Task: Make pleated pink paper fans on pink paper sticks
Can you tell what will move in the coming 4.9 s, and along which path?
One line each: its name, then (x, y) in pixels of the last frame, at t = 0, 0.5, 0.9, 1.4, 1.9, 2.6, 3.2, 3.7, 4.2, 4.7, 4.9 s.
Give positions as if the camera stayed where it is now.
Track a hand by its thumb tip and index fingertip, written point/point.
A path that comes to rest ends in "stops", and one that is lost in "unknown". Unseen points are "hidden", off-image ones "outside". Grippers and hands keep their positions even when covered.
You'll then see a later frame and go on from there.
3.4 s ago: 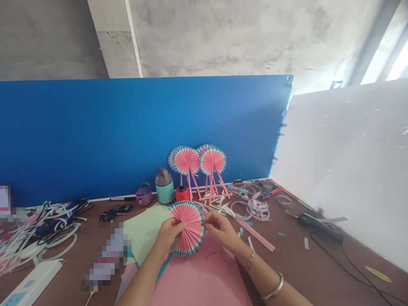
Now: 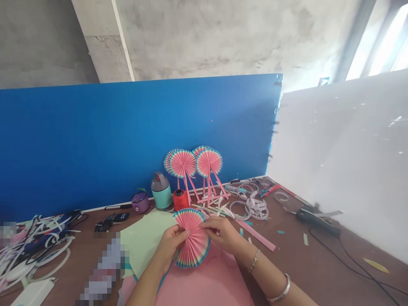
pleated pink paper fan with teal edge: (191, 237) (193, 237) (193, 232) (192, 232) (190, 230) (198, 242) (198, 245) (199, 246) (191, 230) (192, 232) (194, 233)
left hand: (191, 231)/(192, 229) (192, 234)/(191, 225) (192, 230)/(183, 231) (195, 232)/(192, 227) (190, 226)/(182, 220) (199, 233)/(201, 235) (198, 238)/(203, 241) (199, 237)/(202, 239) (191, 224)/(192, 224) (194, 228)/(195, 228) (196, 229)/(197, 230)
right hand: (207, 229)/(198, 230) (208, 223)/(204, 227) (209, 222)/(205, 226) (207, 224)/(204, 228) (206, 226)/(203, 230) (200, 232)/(202, 235) (199, 229)/(200, 235) (199, 229)/(201, 236) (204, 224)/(201, 223) (205, 231)/(199, 227) (200, 232)/(196, 229)

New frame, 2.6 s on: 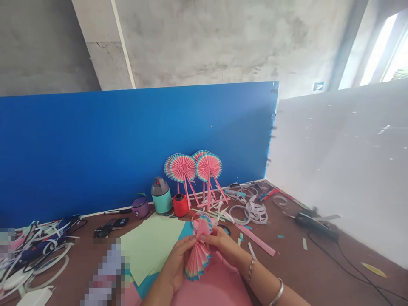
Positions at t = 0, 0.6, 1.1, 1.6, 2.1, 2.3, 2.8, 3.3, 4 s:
pleated pink paper fan with teal edge: (199, 247) (198, 251) (199, 252) (191, 235) (193, 237) (194, 239) (196, 239) (198, 241) (190, 235)
left hand: (200, 239)/(201, 241) (198, 243)/(204, 246) (200, 242)/(203, 245) (191, 229)/(193, 230) (194, 234)/(195, 234) (196, 234)/(198, 235) (198, 236)/(200, 236) (199, 238)/(202, 237) (191, 230)/(193, 231)
right hand: (200, 237)/(202, 240) (199, 234)/(201, 240) (199, 235)/(201, 242) (205, 229)/(202, 228) (205, 237)/(199, 232) (200, 237)/(197, 234) (200, 236)/(197, 237) (201, 237)/(200, 241) (203, 236)/(202, 235)

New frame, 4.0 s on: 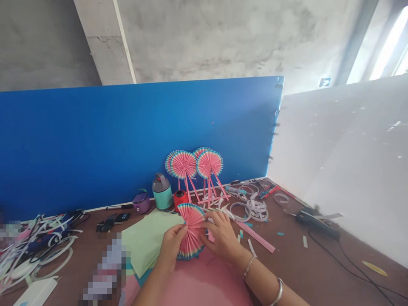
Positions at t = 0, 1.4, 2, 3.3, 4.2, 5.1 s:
right hand: (203, 231)/(202, 230) (203, 229)/(199, 229) (204, 227)/(202, 229) (209, 222)/(206, 225) (207, 227)/(203, 230) (207, 227)/(204, 232)

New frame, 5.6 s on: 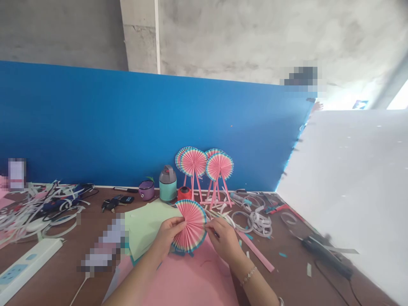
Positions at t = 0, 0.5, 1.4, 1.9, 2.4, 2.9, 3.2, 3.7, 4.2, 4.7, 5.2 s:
pleated pink paper fan with teal edge: (188, 225) (183, 223) (176, 229) stops
thin white tape roll: (242, 222) (242, 222) (242, 222) (240, 220) (229, 212) (209, 220) (200, 223) (201, 224) (214, 228) stops
left hand: (188, 223)/(189, 221) (181, 219)/(178, 218) (170, 223)/(173, 223) (174, 224)/(178, 222) (176, 224)/(179, 222) (188, 226)/(192, 217) (196, 231)/(199, 230) (189, 223)/(189, 227) (184, 219)/(184, 223) stops
right hand: (209, 227)/(206, 231) (226, 218)/(220, 214) (228, 226)/(222, 225) (242, 225)/(237, 221) (235, 215)/(233, 202) (212, 225)/(211, 211) (203, 233)/(196, 222) (200, 233)/(203, 240) (209, 227)/(205, 235) (209, 227)/(204, 232) (211, 227)/(212, 240)

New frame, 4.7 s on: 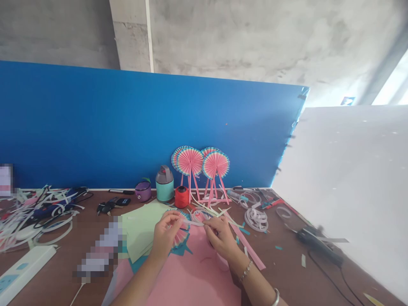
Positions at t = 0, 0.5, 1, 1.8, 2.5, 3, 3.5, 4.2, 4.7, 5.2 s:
pleated pink paper fan with teal edge: (177, 229) (177, 229) (177, 229) (177, 229) (177, 229) (177, 228) (175, 228) (186, 232) (188, 244) (184, 245)
thin white tape roll: (212, 226) (213, 226) (214, 226) (215, 227) (239, 218) stops
short strip of white tape: (194, 224) (195, 223) (196, 223) (196, 222) (196, 221) (210, 225) (205, 216) (202, 216) (205, 220) (197, 239)
left hand: (181, 218)/(183, 223) (182, 219)/(184, 223) (183, 219)/(185, 223) (180, 220)/(182, 223) (189, 225)/(190, 231) (173, 222)/(163, 207) (169, 229)/(163, 210) (178, 235)/(173, 210) (191, 241)/(193, 217) (194, 233)/(191, 224)
right hand: (207, 225)/(202, 230) (209, 225)/(211, 238) (209, 224)/(212, 236) (213, 217)/(213, 227) (199, 231)/(197, 227) (208, 223)/(205, 224) (204, 234)/(196, 226) (200, 234)/(199, 218) (207, 224)/(209, 213) unknown

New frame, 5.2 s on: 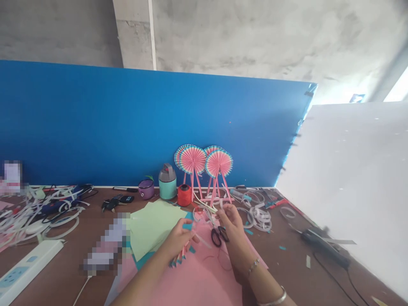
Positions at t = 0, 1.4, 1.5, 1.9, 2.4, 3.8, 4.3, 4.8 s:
pleated pink paper fan with teal edge: (187, 242) (191, 247) (191, 247) (191, 249) (192, 250) (189, 246) stops
left hand: (197, 231)/(194, 223) (189, 259)/(202, 220) (189, 259)/(203, 221) (192, 259)/(203, 223) (197, 252)/(202, 224) (201, 246)/(199, 221) stops

